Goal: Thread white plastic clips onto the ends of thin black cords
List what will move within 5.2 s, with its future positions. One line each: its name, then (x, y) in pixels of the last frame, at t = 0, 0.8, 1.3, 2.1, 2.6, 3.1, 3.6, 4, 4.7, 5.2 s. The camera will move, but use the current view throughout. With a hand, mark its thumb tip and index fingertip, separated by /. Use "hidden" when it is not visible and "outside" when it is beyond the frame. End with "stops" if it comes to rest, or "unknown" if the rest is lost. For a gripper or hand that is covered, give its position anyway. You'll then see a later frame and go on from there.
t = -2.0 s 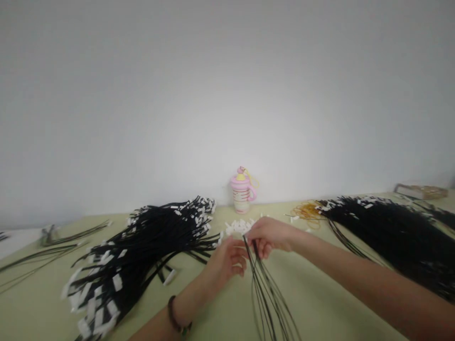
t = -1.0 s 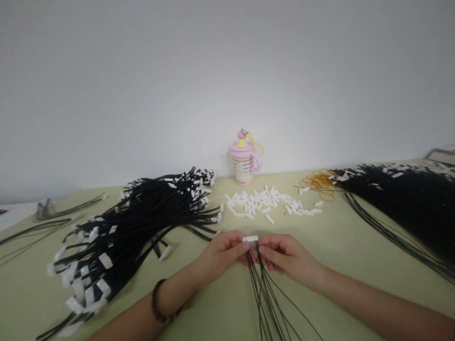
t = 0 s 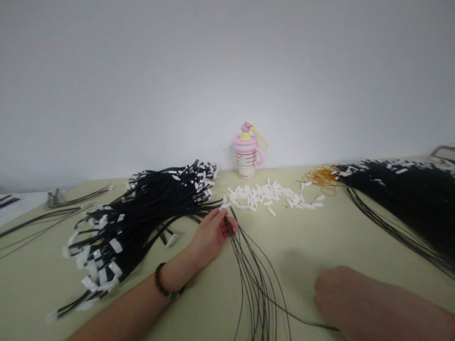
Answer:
bunch of thin black cords with white connector: (247, 265) (232, 268) (249, 275) (247, 262) (248, 262) (247, 268) (249, 269) (252, 270) (252, 269) (256, 270)
white plastic clip: hidden (337, 247) (306, 235) (261, 228) (265, 229) (260, 241) (259, 238) (260, 240) (257, 234) (259, 236)
left hand: (229, 211)/(229, 215) (226, 215)/(217, 231) (251, 227)/(251, 245) (247, 228)/(255, 236) (247, 231)/(254, 235) (256, 234)/(256, 246) (255, 233)/(256, 246) (255, 236)/(256, 249) (252, 232)/(254, 242) (255, 234)/(255, 247)
right hand: (333, 317)/(345, 333) (349, 254)/(328, 240) (315, 241)/(309, 243) (264, 229)/(255, 227) (269, 233)/(264, 226) (257, 247)/(252, 248) (258, 241)/(251, 243) (258, 243)/(251, 244) (261, 259)/(268, 275) (260, 259)/(258, 266)

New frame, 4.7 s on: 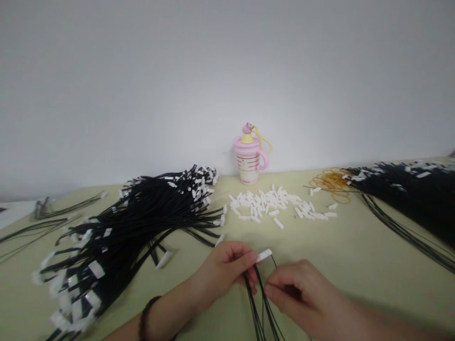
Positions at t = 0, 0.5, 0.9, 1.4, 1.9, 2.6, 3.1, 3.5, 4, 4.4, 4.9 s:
bunch of thin black cords with white connector: (259, 303) (264, 305) (262, 307) (265, 308) (259, 300) (251, 289) (252, 285) (255, 283) (257, 286) (259, 288) (259, 281)
white plastic clip: (264, 255) (266, 257) (266, 257) (265, 257) (257, 247) (252, 243) (254, 248) (258, 250) (261, 254) stops
left hand: (259, 253)/(260, 265) (261, 257)/(262, 272) (261, 257)/(261, 270) (262, 259)/(259, 274) (254, 247)/(252, 262) (247, 244)/(249, 256) (251, 245)/(251, 260) (255, 247)/(252, 264) (259, 252)/(256, 270) (262, 255)/(257, 277) (262, 254)/(257, 273)
right hand: (271, 291)/(280, 312) (269, 289)/(267, 297) (274, 308)/(275, 313) (276, 299)/(277, 315) (288, 293)/(269, 273) unknown

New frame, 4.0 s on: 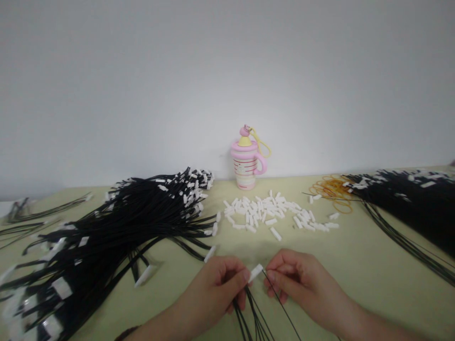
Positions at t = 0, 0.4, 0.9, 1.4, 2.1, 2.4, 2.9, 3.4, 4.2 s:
bunch of thin black cords with white connector: (249, 314) (251, 315) (252, 307) (252, 319) (251, 318) (253, 324) (254, 329) (253, 332) (257, 339)
white plastic clip: (255, 273) (259, 276) (258, 273) (258, 274) (259, 276) (260, 280) (260, 280) (258, 277) (262, 282)
left hand: (254, 271)/(249, 292) (257, 275)/(250, 301) (257, 273)/(250, 296) (257, 272)/(252, 299) (257, 279)/(250, 301) (257, 281)/(250, 305) (257, 278)/(250, 303) (255, 278)/(250, 302) (258, 284)/(251, 310)
right hand: (266, 274)/(270, 283) (268, 275)/(273, 287) (268, 272)/(273, 288) (270, 273)/(274, 288) (270, 280)/(265, 278) (275, 288)/(266, 283) (276, 289)/(272, 290) (275, 287)/(271, 286) (277, 287)/(286, 296)

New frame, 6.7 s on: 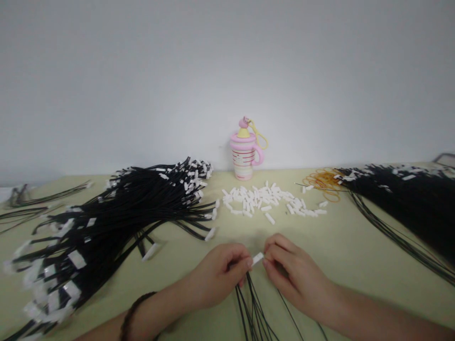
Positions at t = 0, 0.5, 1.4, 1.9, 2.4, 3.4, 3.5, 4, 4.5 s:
bunch of thin black cords with white connector: (251, 305) (250, 308) (249, 306) (250, 302) (244, 283) (253, 312) (252, 310) (256, 311) (259, 313)
white plastic clip: (257, 259) (259, 266) (258, 263) (256, 256) (240, 228) (266, 271) (264, 267) (267, 261) (259, 263)
left hand: (251, 260)/(247, 278) (255, 265)/(249, 283) (253, 261)/(247, 282) (251, 256)/(246, 277) (236, 229)/(234, 244) (260, 269)/(254, 285) (260, 267)/(253, 282) (261, 266)/(260, 277) (255, 263)/(259, 278)
right hand: (269, 264)/(271, 272) (270, 273)/(268, 279) (274, 279)/(272, 283) (273, 272)/(272, 277) (268, 281)/(262, 276) (278, 250)/(264, 227) (280, 254)/(272, 235) (261, 269)/(262, 267) (264, 265)/(261, 267)

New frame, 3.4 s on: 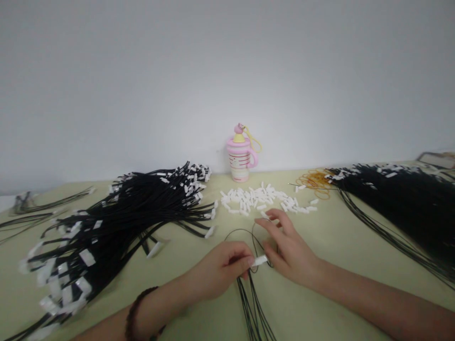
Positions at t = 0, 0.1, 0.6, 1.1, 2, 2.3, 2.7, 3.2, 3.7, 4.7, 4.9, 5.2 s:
white plastic clip: (260, 260) (258, 258) (261, 252) (254, 254) (257, 258) (256, 255) (256, 255) (255, 254) (251, 244) stops
left hand: (255, 259)/(250, 274) (254, 257)/(249, 271) (256, 256)/(255, 267) (250, 254)/(254, 267) (253, 259)/(250, 270) (252, 255)/(248, 267) (252, 255)/(248, 269) (250, 255)/(247, 268) (244, 246)/(246, 255) (247, 246)/(248, 260) stops
right hand: (271, 243)/(258, 223) (273, 246)/(265, 228) (256, 259)/(257, 259) (258, 255)/(256, 258) (256, 262)/(255, 255) (264, 272)/(277, 285) (257, 293)/(262, 307) (263, 296)/(261, 297) (337, 222)/(327, 227) (281, 286)/(284, 301) (283, 283)/(288, 299) (284, 282)/(287, 299)

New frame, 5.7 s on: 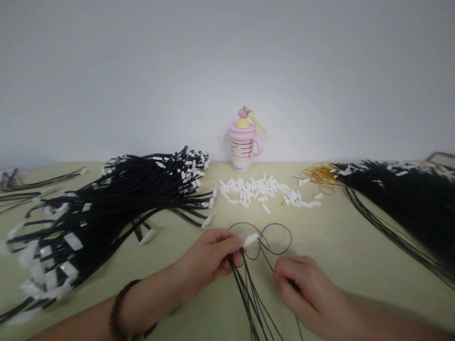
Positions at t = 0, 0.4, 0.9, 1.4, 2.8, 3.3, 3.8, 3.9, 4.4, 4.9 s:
bunch of thin black cords with white connector: (247, 286) (248, 288) (248, 291) (249, 294) (227, 292) (250, 306) (250, 298) stops
white plastic clip: (250, 240) (252, 240) (252, 242) (256, 250) (248, 251) (266, 269) (262, 257) (261, 256) (259, 253) (258, 253)
left hand: (246, 238)/(247, 253) (247, 240)/(248, 254) (248, 242)/(248, 256) (252, 250)/(248, 266) (237, 252)/(231, 262) (260, 268)/(253, 279) (256, 257)/(251, 271) (255, 257)/(250, 270) (253, 252)/(247, 266) (254, 252)/(247, 266)
right hand: (280, 279)/(288, 297) (273, 270)/(288, 287) (273, 270)/(284, 289) (275, 272)/(277, 276) (274, 269)/(264, 263) (287, 219)/(280, 205) (268, 327)/(273, 331) (270, 321)/(275, 324) (277, 323)/(276, 313) outside/(279, 333)

